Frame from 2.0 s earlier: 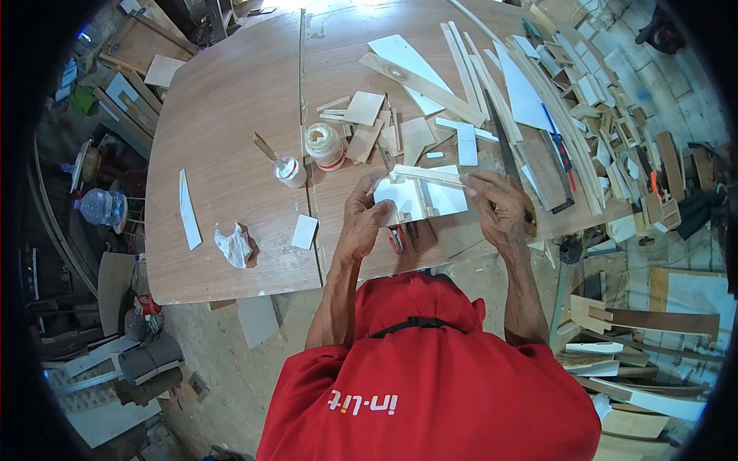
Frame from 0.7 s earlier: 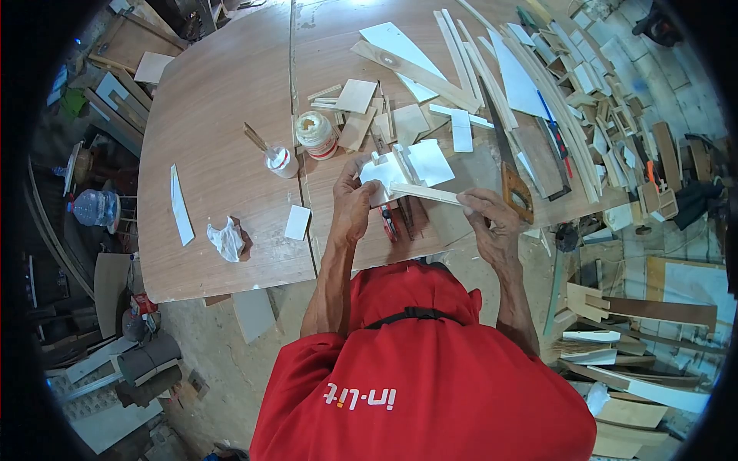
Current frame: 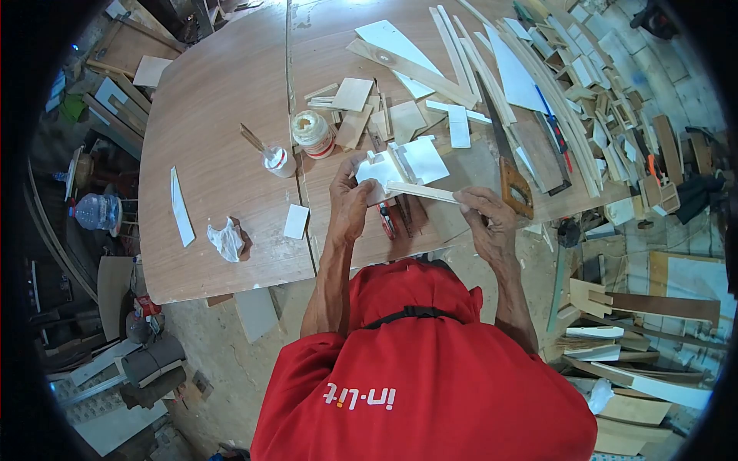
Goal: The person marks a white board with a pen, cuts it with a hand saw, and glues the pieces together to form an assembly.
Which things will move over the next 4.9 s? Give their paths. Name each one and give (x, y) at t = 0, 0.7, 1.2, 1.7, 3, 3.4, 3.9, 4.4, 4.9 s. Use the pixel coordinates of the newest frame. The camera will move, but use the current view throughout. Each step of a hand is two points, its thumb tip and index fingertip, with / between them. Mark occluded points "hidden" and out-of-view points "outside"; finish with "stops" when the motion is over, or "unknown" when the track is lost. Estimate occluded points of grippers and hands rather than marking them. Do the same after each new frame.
wooden glue spreader stick: (423, 191) (418, 194) (429, 189) (404, 184) (421, 196) (445, 185) (435, 186) (433, 189) (454, 190)
right hand: (464, 208)/(457, 196) (460, 212)/(454, 200) (460, 212)/(451, 205) (433, 210)/(428, 198) (462, 216)/(459, 204) (467, 208)/(460, 203) (453, 215)/(455, 201) (453, 217)/(456, 203) (470, 221)/(469, 209)

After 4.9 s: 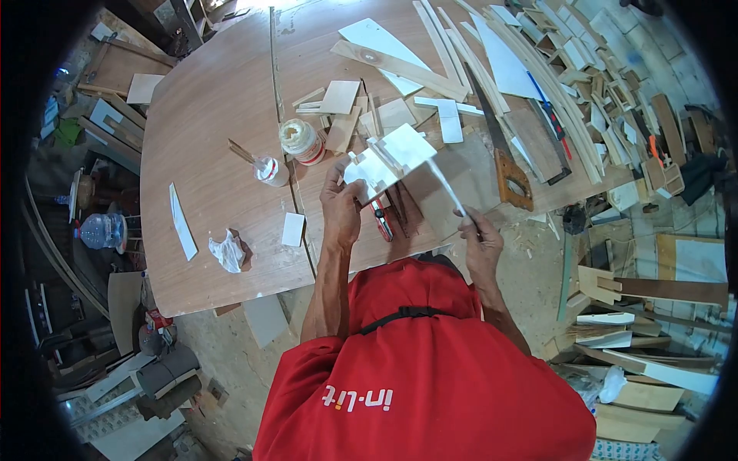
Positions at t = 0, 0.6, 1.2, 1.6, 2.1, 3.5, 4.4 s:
white board assembly with wooden ribs: (389, 164) (384, 180) (339, 203) (331, 204) (331, 206) (402, 192) (434, 182)
wooden glue spreader stick: (446, 188) (452, 160) (320, 126) (304, 126) (300, 132) stops
small white rectangular plywood piece: (293, 229) (293, 229) (293, 229) (293, 229) (293, 229) (293, 229) (400, 185)
left hand: (359, 183)/(353, 159) (360, 205)/(336, 172) (324, 231)/(311, 210) (316, 234)/(305, 214) (317, 235)/(307, 218) (333, 222)/(318, 209) (396, 205)/(374, 173)
right hand: (464, 219)/(462, 207) (471, 190)/(463, 182) (348, 134)/(349, 132) (324, 132)/(327, 132) (318, 135)/(320, 133) (433, 188)/(431, 183) (468, 182)/(473, 172)

